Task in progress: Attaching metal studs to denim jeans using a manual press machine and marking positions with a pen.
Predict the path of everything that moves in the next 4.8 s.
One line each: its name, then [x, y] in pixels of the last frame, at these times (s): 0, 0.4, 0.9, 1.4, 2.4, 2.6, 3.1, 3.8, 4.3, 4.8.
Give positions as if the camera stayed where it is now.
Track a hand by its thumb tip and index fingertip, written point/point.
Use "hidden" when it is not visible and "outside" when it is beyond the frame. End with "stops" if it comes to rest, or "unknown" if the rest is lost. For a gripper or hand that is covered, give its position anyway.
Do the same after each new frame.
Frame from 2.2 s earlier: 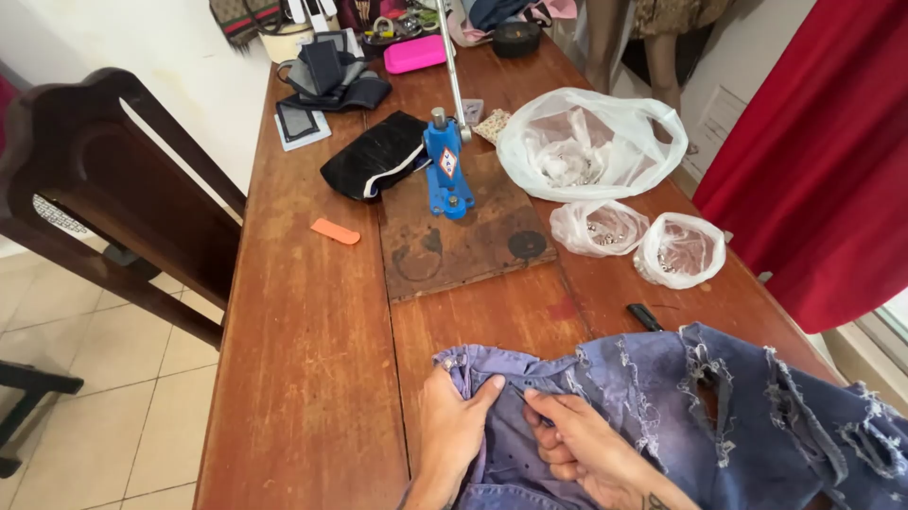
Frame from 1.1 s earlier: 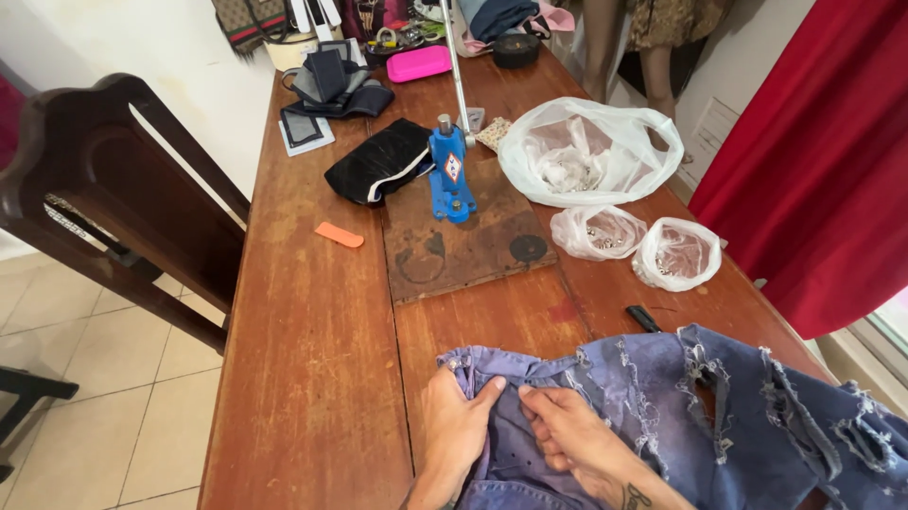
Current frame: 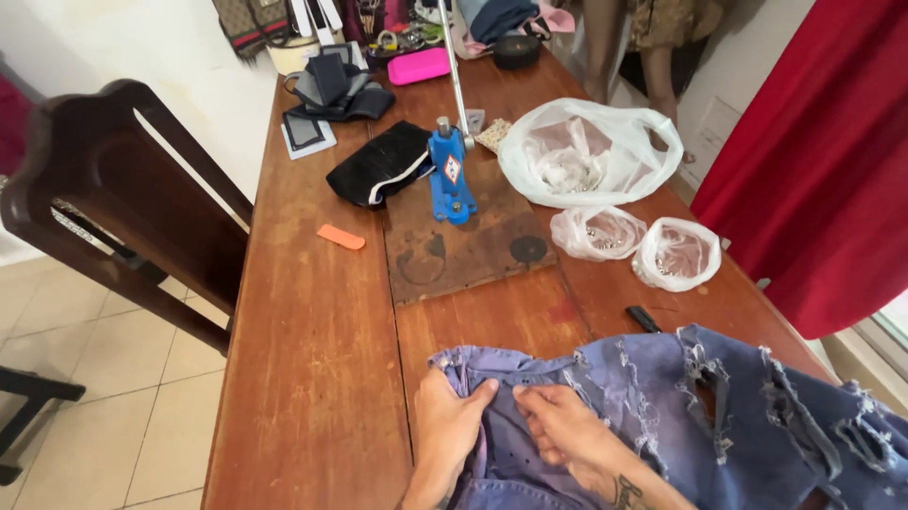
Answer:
ripped purple-blue denim jeans: [667, 418] [666, 421] [667, 418] [672, 422] [588, 428] [577, 422] [578, 429] [586, 435] [643, 403] [655, 409]
dark blue thread snips: hidden hidden hidden hidden [628, 384] [610, 358] [582, 346] [553, 323] [618, 459] [560, 399]
left hand: [491, 381]/[474, 372] [491, 382]/[466, 384] [498, 386]/[477, 384] [506, 392]/[489, 397] [503, 378]/[494, 373] [470, 377]/[468, 383] [518, 389]/[511, 382] [507, 382]/[485, 381] [529, 381]/[499, 381] [524, 376]/[504, 376]
right hand: [515, 386]/[534, 412] [510, 385]/[525, 409] [513, 380]/[521, 408] [520, 384]/[524, 403] [607, 392]/[621, 379] [586, 370]/[598, 355] [554, 354]/[564, 349] [531, 336]/[534, 318] [593, 456]/[592, 454] [556, 405]/[548, 415]

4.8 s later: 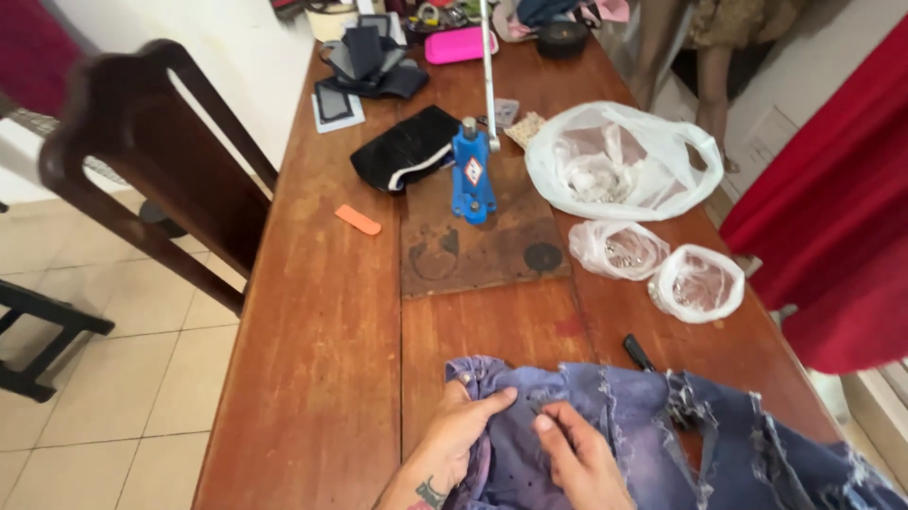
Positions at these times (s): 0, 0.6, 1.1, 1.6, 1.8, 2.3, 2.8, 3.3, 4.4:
left hand: [513, 388]/[495, 382] [529, 396]/[501, 371] [529, 398]/[523, 394] [531, 403]/[522, 389] [530, 402]/[521, 393] [526, 398]/[518, 388] [524, 398]/[507, 381] [524, 400]/[508, 389] [517, 397]/[498, 388]
right hand: [541, 420]/[532, 427] [550, 436]/[573, 431] [551, 428]/[577, 433] [556, 432]/[572, 428] [578, 439]/[568, 432] [541, 422]/[563, 434] stops

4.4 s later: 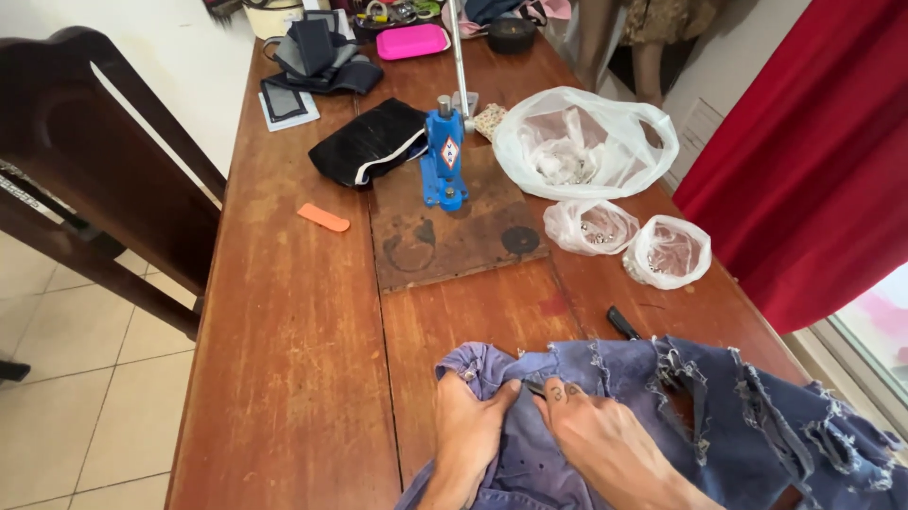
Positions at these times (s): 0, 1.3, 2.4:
dark blue thread snips: [536, 390] [565, 387] [527, 386]
right hand: [538, 408]/[561, 412] [536, 380]/[569, 408] [525, 394]/[538, 404]

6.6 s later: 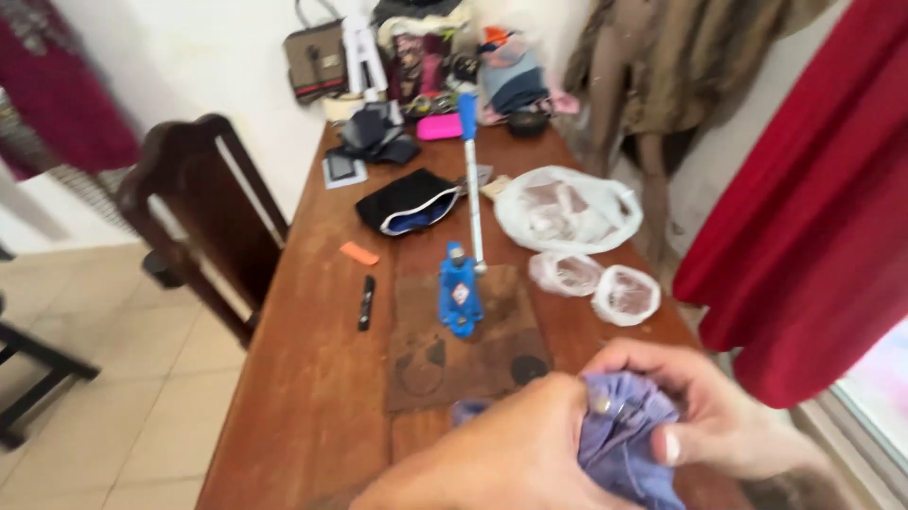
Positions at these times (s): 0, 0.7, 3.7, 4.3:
ripped purple-blue denim jeans: [624, 439] [500, 448] [508, 451] [501, 440]
left hand: [653, 501]/[650, 466] [481, 422]/[459, 437] [481, 464]/[466, 464] [476, 452]/[463, 454]
right hand: [665, 454]/[581, 391] [518, 398]/[494, 390] [562, 290]/[561, 279] [457, 328]/[456, 321]

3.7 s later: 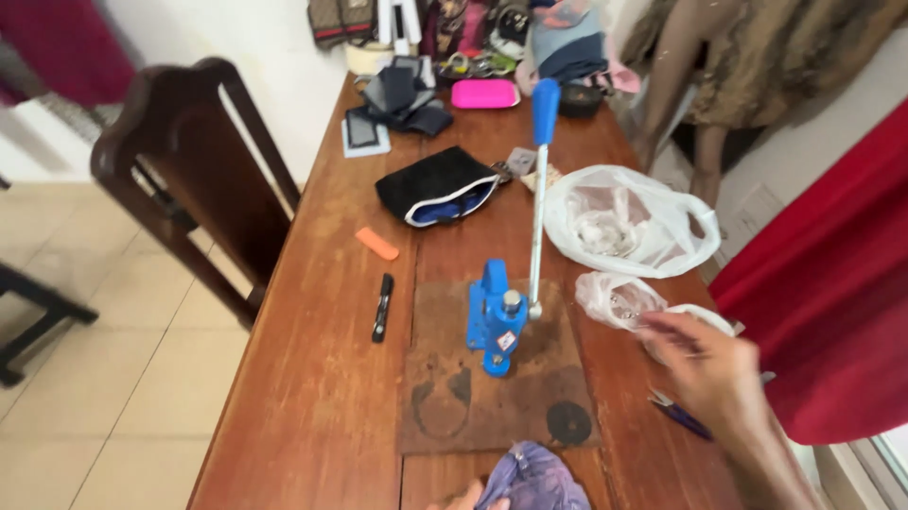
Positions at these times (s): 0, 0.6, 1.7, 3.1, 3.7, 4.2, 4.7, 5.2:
ripped purple-blue denim jeans: [536, 484] [532, 476] [513, 460] [500, 411] [490, 414] [505, 415] stops
left hand: [506, 498]/[487, 490] [504, 489]/[486, 482] [475, 409]/[482, 416] [464, 318]/[473, 341] [478, 346]/[480, 351] [488, 345]/[488, 350] [487, 343]/[489, 350] [488, 339]/[493, 336]
right hand: [639, 334]/[638, 318] [500, 354]/[498, 344] [522, 393]/[523, 399] [510, 317]/[504, 299] [503, 312]/[495, 310] [521, 345]/[527, 321] [512, 336]/[513, 312] [505, 348]/[513, 318]

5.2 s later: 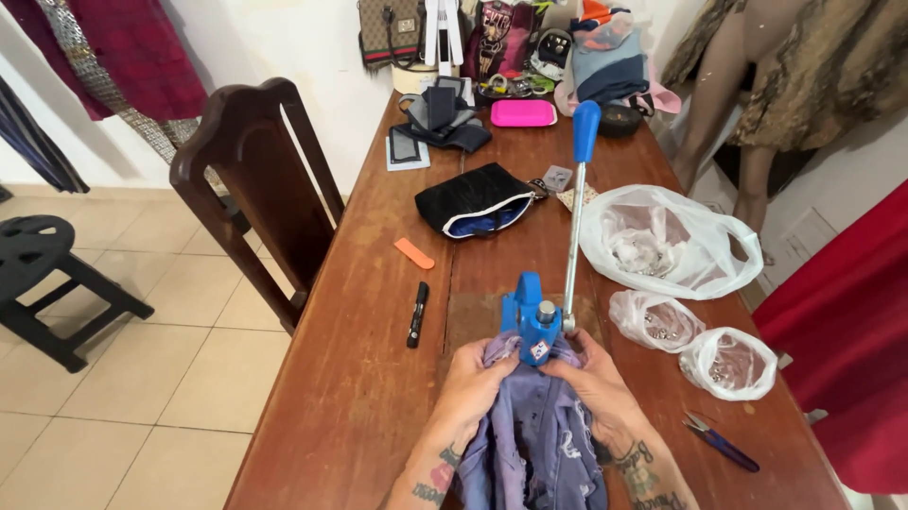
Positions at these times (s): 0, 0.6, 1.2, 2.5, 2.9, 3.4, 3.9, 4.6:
left hand: [521, 352]/[525, 349] [519, 352]/[520, 354] [518, 357]/[502, 356] [531, 374]/[531, 358] stops
right hand: [537, 362]/[546, 334] [535, 361]/[549, 338] [546, 367]/[561, 346] [544, 371]/[555, 353] [541, 376]/[541, 367] [541, 380]/[534, 367] [543, 381]/[536, 363] [680, 334]/[676, 339]

